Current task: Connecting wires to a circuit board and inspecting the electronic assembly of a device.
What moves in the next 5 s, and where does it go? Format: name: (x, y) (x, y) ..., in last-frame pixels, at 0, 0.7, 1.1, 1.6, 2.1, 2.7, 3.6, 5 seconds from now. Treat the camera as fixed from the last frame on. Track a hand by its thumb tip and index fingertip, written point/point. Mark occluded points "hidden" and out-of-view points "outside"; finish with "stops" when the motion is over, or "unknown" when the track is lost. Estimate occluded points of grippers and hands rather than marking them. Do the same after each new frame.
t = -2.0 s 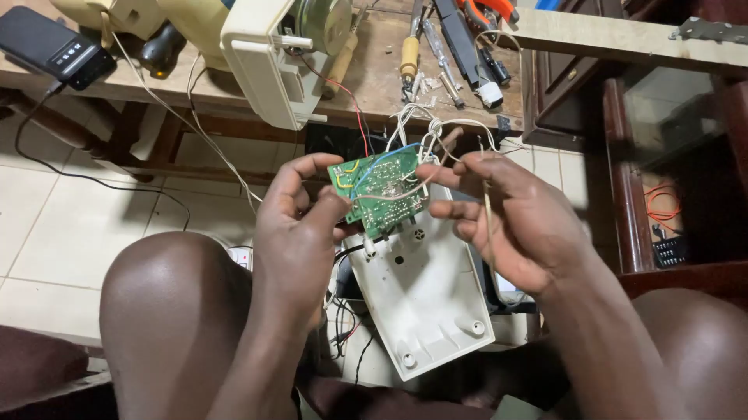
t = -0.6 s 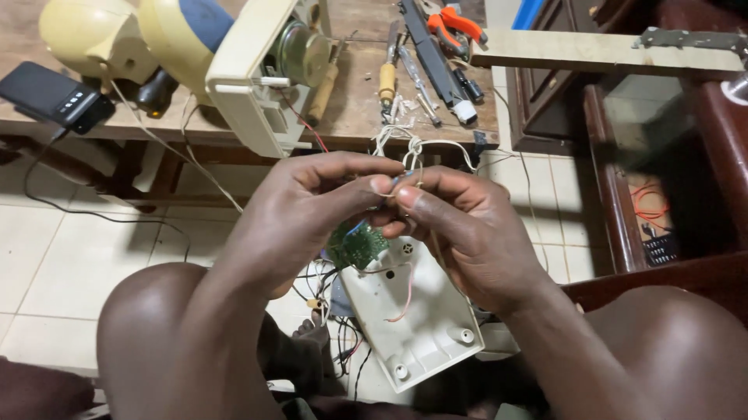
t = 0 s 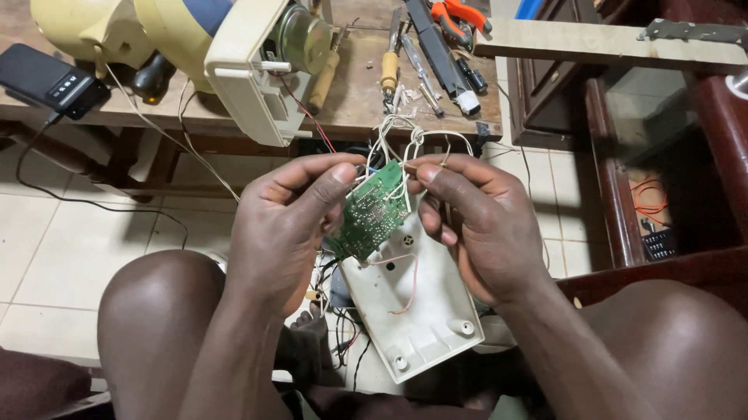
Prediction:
green circuit board with attached wires: (372, 213) (362, 212) (368, 226) (371, 227) (367, 222) (353, 212) (360, 215) (365, 223)
thin beige wire: (423, 167) (398, 184) (399, 190) (395, 187) (391, 191) (383, 193) (407, 217) (387, 191)
left hand: (350, 172)/(360, 163) (354, 172)/(363, 161) (372, 188)/(377, 186) (383, 192)/(388, 190) (368, 175)/(382, 183) (367, 200)/(375, 194) (385, 207)/(382, 200) (375, 188)/(381, 187)
right hand: (424, 173)/(408, 167) (393, 193)/(387, 191) (385, 202)/(382, 182) (399, 191)/(394, 192) (395, 190)/(398, 191) (392, 196)/(392, 196) (402, 200)/(397, 217) (391, 191)/(388, 185)

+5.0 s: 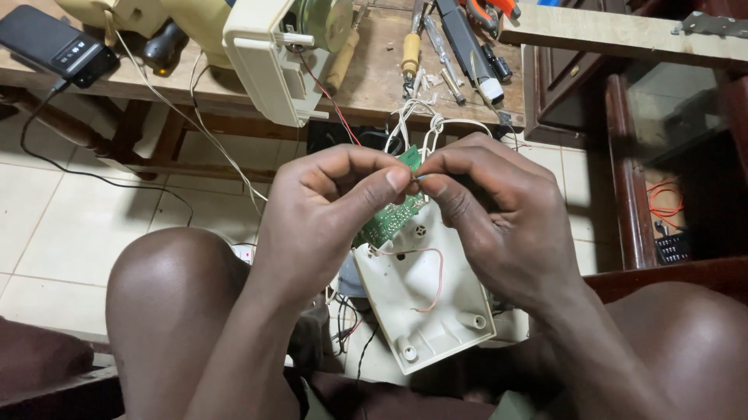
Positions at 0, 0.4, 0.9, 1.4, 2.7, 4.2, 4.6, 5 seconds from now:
thin beige wire: (417, 180) (420, 181) (421, 177) (415, 184) (455, 203) (427, 198) stops
left hand: (406, 176)/(410, 175) (416, 187)/(412, 173) (415, 178)/(404, 153) (407, 183)/(397, 160) (367, 212)/(352, 189) stops
right hand: (422, 180)/(418, 173) (430, 179)/(424, 177) (429, 177)/(426, 176) (417, 185)/(414, 175) (457, 207)/(450, 200) (432, 206)/(427, 191) stops

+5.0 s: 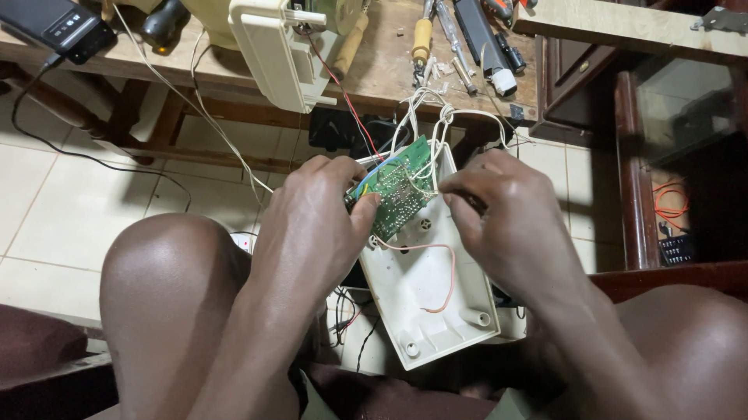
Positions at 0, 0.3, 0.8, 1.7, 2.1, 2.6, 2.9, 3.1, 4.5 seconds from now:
thin beige wire: (438, 194) (442, 207) (446, 196) (441, 196) (440, 196) (440, 196) (456, 185) (445, 177) (394, 187)
right hand: (444, 197)/(437, 187) (450, 211)/(447, 209) (456, 201)/(453, 199) (447, 202)/(448, 198) (445, 203)/(445, 198) (444, 203)/(445, 199) (468, 190)/(462, 186) (453, 180)/(450, 177) (407, 192)/(404, 194)

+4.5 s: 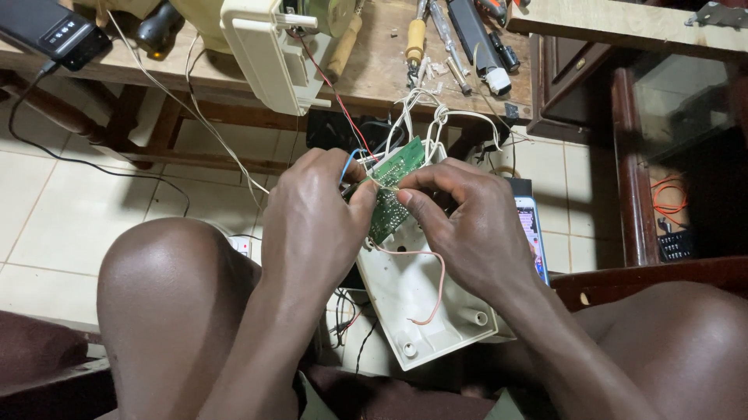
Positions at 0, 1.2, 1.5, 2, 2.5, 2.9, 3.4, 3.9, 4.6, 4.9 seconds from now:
thin beige wire: (388, 188) (390, 188) (389, 188) (391, 188) (390, 189) (390, 189) (393, 189) (392, 190) (398, 186) (407, 176)
left hand: (367, 185)/(357, 186) (361, 188)/(371, 180) (363, 187)/(369, 180) (364, 185)/(370, 185) (366, 186)/(365, 183) (367, 185)/(359, 186) (369, 184)/(361, 180) (368, 183)/(360, 179) (374, 175)/(373, 182) (373, 146)/(372, 184)
right hand: (401, 192)/(398, 194) (402, 192)/(401, 197) (405, 191)/(401, 195) (404, 191)/(402, 196) (401, 194)/(400, 198) (401, 193)/(399, 198) (402, 195)/(400, 195) (402, 196)/(400, 194) (404, 193)/(401, 189) (418, 182)/(414, 180)

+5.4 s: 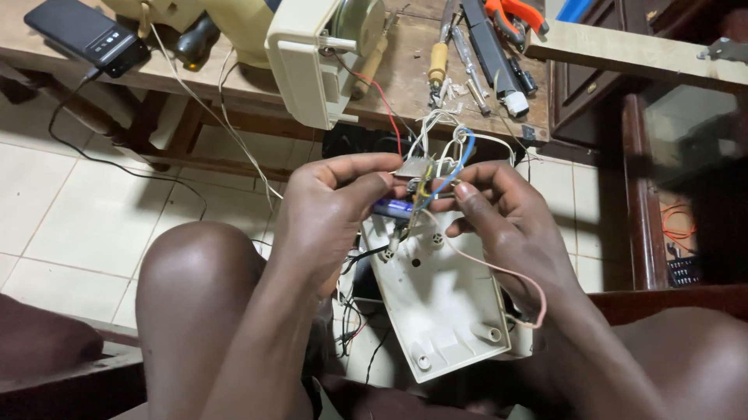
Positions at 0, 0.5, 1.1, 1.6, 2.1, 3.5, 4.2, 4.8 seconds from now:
green circuit board with attached wires: (415, 195) (439, 184) (449, 181) (451, 167) (465, 153) (466, 153) (465, 154) (424, 155)
thin beige wire: (453, 183) (474, 170) (475, 211) (472, 217) (481, 210) (488, 213) (494, 207) (479, 193)
left hand: (395, 178)/(403, 161) (415, 177)/(410, 146) (420, 168)/(415, 150) (419, 152)/(411, 163) (429, 172)/(422, 156) (436, 174)/(431, 161) (419, 191)/(426, 158) (410, 148)/(427, 180)
right hand: (458, 188)/(451, 188) (477, 180)/(480, 172) (470, 178)/(474, 172) (492, 191)/(483, 189) (502, 174)/(495, 174) (507, 178)/(485, 157) (508, 179)/(489, 160) (486, 184)/(480, 185)

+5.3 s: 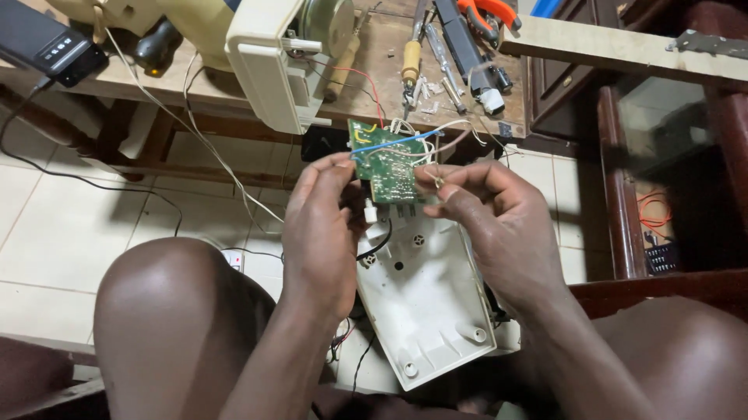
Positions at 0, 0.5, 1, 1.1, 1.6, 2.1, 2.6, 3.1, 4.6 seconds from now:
thin beige wire: (436, 181) (440, 187) (432, 199) (431, 197) (427, 195) (416, 217) (419, 194) (430, 180) (424, 173)
left hand: (345, 168)/(352, 161) (339, 171)/(346, 161) (365, 169)/(354, 161) (366, 163)/(355, 158) (354, 160)/(352, 166) (347, 157)/(356, 168) (379, 187)/(380, 157) (422, 215)/(386, 153) (395, 191)/(378, 169)
right hand: (443, 190)/(441, 195) (443, 199)/(435, 178) (432, 213)/(440, 198) (432, 212)/(437, 194) (429, 211)/(435, 190) (440, 210)/(439, 178) (422, 200)/(422, 182) (433, 187)/(429, 169) (431, 183)/(424, 172)

